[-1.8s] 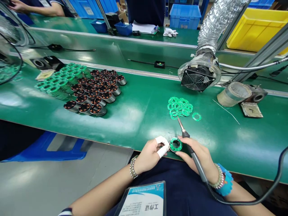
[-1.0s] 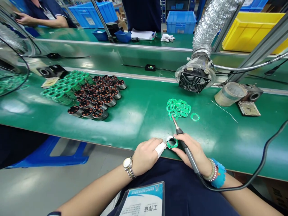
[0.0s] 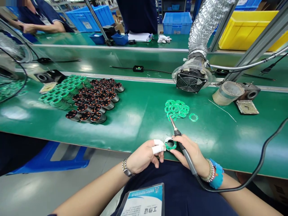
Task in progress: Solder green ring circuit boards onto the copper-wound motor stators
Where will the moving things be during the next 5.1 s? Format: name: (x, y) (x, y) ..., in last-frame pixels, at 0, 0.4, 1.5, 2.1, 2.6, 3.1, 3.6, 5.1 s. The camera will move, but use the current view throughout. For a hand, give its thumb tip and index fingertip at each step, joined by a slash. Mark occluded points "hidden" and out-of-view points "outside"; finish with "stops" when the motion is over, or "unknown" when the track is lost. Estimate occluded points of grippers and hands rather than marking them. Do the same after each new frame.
soldering iron: (183, 149) (183, 149) (182, 150) (182, 150) (182, 150) (189, 147) (185, 151) (185, 151)
left hand: (166, 147)/(164, 152) (171, 145)/(164, 151) (160, 149)/(162, 148) (161, 147)/(163, 148) (166, 143)/(164, 143) (165, 143)/(165, 147) (165, 146)/(165, 146) (168, 145)/(165, 145)

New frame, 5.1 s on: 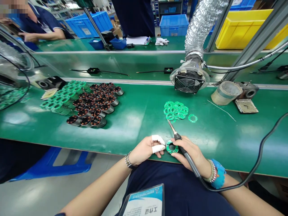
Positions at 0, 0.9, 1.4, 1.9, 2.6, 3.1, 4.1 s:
soldering iron: (184, 152) (205, 140) (209, 130) (201, 125) (200, 123) (194, 144) (185, 148)
motor stator with green ring board: (172, 147) (172, 147) (167, 136) (150, 86) (156, 72) stops
copper-wound motor stator: (119, 91) (119, 91) (119, 91) (119, 91) (114, 91) (142, 110) (163, 142)
green ring circuit board: (193, 118) (193, 118) (193, 118) (192, 118) (191, 118) (185, 138) (176, 142)
left hand: (167, 147)/(165, 147) (176, 157)/(171, 137) (169, 143)/(170, 130) (156, 89)/(152, 86) (132, 86)/(126, 80) (144, 114)/(142, 114) (166, 153)/(163, 138)
right hand: (174, 153)/(172, 145) (192, 139)/(195, 131) (201, 128)/(199, 120) (197, 123)/(193, 117) (195, 125)/(193, 115) (187, 142)/(184, 133) (177, 145)/(174, 139)

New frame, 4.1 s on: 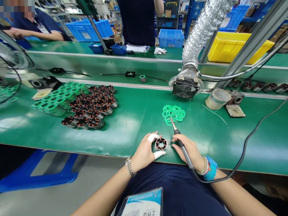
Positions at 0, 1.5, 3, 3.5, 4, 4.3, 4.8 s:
soldering iron: (183, 148) (206, 148) (207, 147) (207, 147) (206, 147) (199, 149) (195, 144)
copper-wound motor stator: (161, 144) (165, 147) (166, 146) (166, 145) (164, 144) (168, 146) (163, 144)
green ring circuit board: (174, 143) (178, 142) (178, 142) (178, 142) (178, 142) (184, 142) (179, 138)
left hand: (164, 153)/(161, 139) (167, 155)/(167, 141) (168, 153)/(167, 140) (170, 156)/(170, 138) (170, 154)/(169, 137) (173, 156)/(171, 141) (169, 152)/(169, 136)
right hand: (176, 145)/(172, 139) (195, 146)/(191, 144) (194, 146)/(191, 144) unknown

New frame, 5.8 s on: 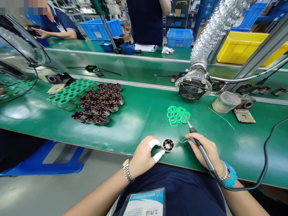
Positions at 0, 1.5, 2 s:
soldering iron: (201, 148) (182, 147) (184, 146)
green ring circuit board: (184, 140) (172, 142) (172, 145)
left hand: (163, 151)/(161, 147) (172, 152)/(169, 140) (171, 153)/(172, 147)
right hand: (191, 141)/(188, 136) (170, 150)/(170, 139) (169, 154)/(169, 139)

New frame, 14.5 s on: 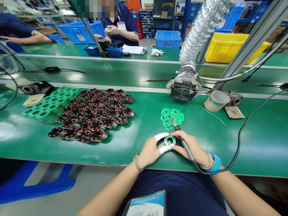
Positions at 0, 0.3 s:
right hand: (173, 147)/(172, 135) (180, 137)/(178, 132)

